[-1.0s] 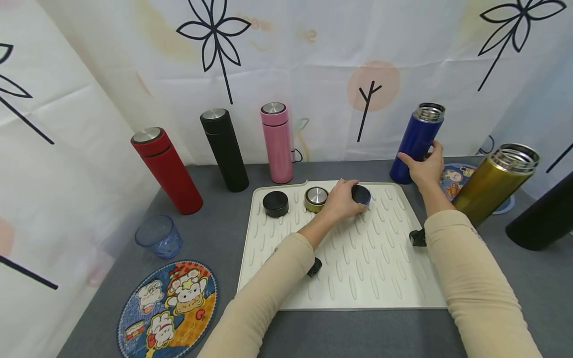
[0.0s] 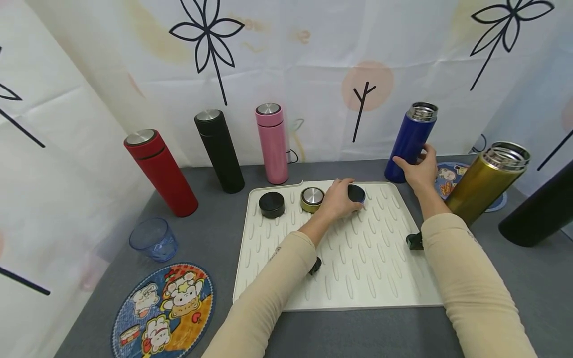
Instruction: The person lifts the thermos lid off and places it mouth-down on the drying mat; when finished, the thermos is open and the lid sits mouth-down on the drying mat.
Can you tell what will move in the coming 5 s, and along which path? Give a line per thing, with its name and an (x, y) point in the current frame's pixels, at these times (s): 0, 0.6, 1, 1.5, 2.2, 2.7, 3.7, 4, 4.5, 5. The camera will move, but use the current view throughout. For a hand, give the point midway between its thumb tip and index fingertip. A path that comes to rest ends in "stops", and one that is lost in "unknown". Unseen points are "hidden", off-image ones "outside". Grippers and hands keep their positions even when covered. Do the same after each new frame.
blue thermos lid: (355, 194) (355, 194) (343, 197) stops
left hand: (358, 192) (358, 190) (359, 187) (349, 176) (310, 157) (280, 150) (269, 139) stops
right hand: (412, 148) (411, 150) (410, 156) (407, 167) (385, 167) (371, 168) (339, 180) (331, 188) (326, 194) (328, 196)

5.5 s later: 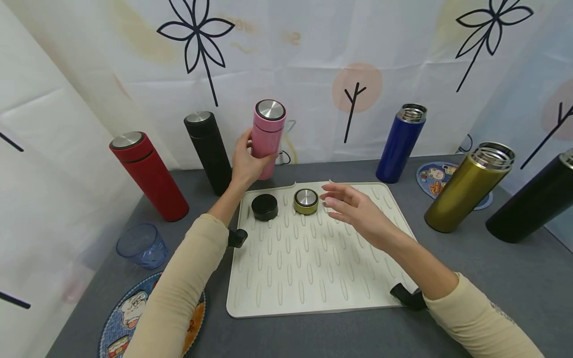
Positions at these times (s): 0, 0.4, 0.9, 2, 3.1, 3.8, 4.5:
pink thermos body: (265, 148) (266, 150) (277, 171) (267, 195) (265, 203) stops
pink thermos lid with steel top: (269, 114) (282, 125) (312, 162) (323, 198) (316, 205) stops
left hand: (266, 141) (267, 148) (280, 171) (274, 195) (273, 204) stops
right hand: (325, 194) (327, 188) (331, 178) (322, 193) (316, 210) (316, 204) (318, 194)

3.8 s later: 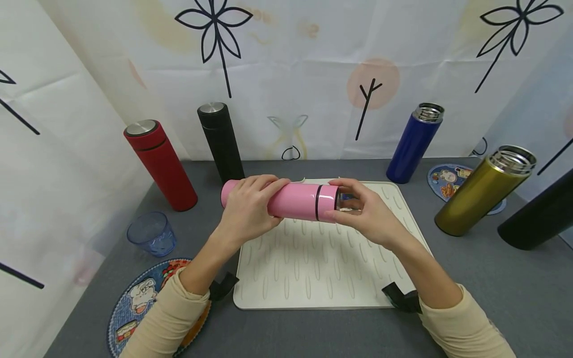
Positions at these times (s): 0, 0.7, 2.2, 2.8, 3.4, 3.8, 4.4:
pink thermos body: (276, 198) (276, 198) (274, 196) (274, 198) (280, 192) (278, 182) (271, 168)
pink thermos lid with steel top: (329, 203) (330, 203) (330, 200) (330, 200) (338, 190) (336, 192) (327, 202)
left hand: (284, 199) (285, 200) (282, 197) (283, 198) (279, 195) (274, 187) (269, 174)
right hand: (328, 200) (330, 190) (328, 197) (329, 203) (339, 193) (335, 193) (325, 202)

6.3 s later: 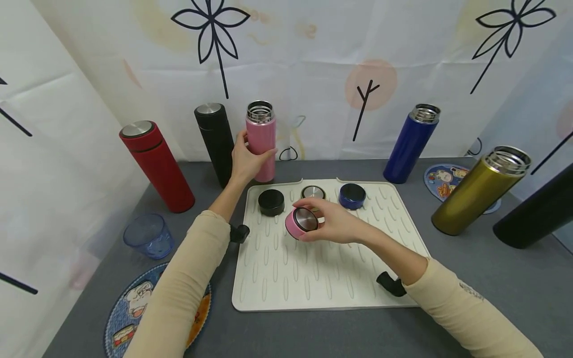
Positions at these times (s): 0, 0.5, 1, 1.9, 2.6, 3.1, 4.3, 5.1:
pink thermos lid with steel top: (301, 223) (291, 226) (286, 229) (277, 233) (271, 237) stops
left hand: (262, 138) (262, 136) (269, 137) (264, 138) (262, 139) (256, 146) (219, 156) (218, 147)
right hand: (297, 223) (285, 227) (278, 230) (269, 235) (263, 239) (263, 239) (280, 230) (290, 240)

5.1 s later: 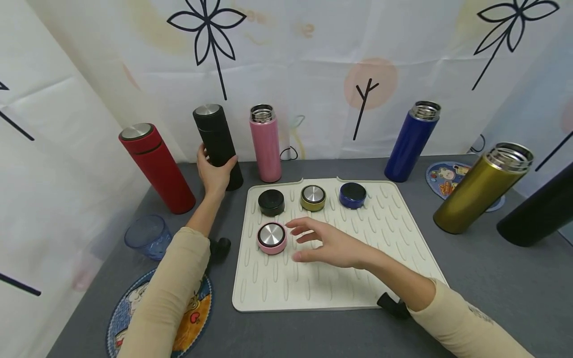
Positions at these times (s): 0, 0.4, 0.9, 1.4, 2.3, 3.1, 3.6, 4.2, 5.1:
slim black thermos body: (220, 152) (220, 152) (220, 151) (227, 146) (258, 173) (272, 185) (272, 190) stops
black thermos lid with steel top: (209, 115) (209, 115) (209, 116) (232, 117) (300, 164) (326, 196) (326, 199) stops
left hand: (218, 148) (219, 148) (220, 148) (227, 148) (261, 172) (277, 184) (277, 189) stops
right hand: (288, 241) (292, 246) (299, 243) (304, 230) (325, 189) (333, 190) (332, 195) (330, 198) (332, 190)

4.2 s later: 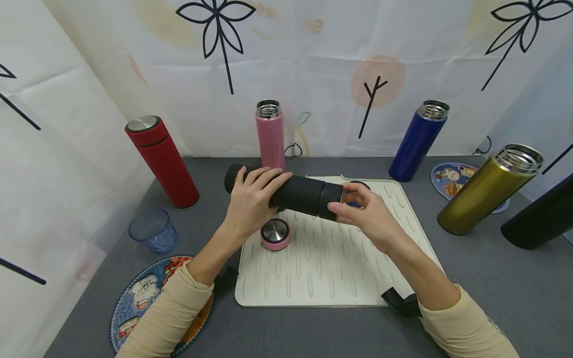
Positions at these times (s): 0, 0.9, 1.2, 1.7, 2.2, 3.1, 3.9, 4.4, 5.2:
slim black thermos body: (278, 189) (277, 190) (276, 190) (275, 189) (277, 190) (276, 190) (275, 190) (275, 187) (268, 177)
left hand: (283, 189) (283, 189) (284, 190) (282, 189) (284, 191) (283, 190) (281, 189) (276, 185) (266, 177)

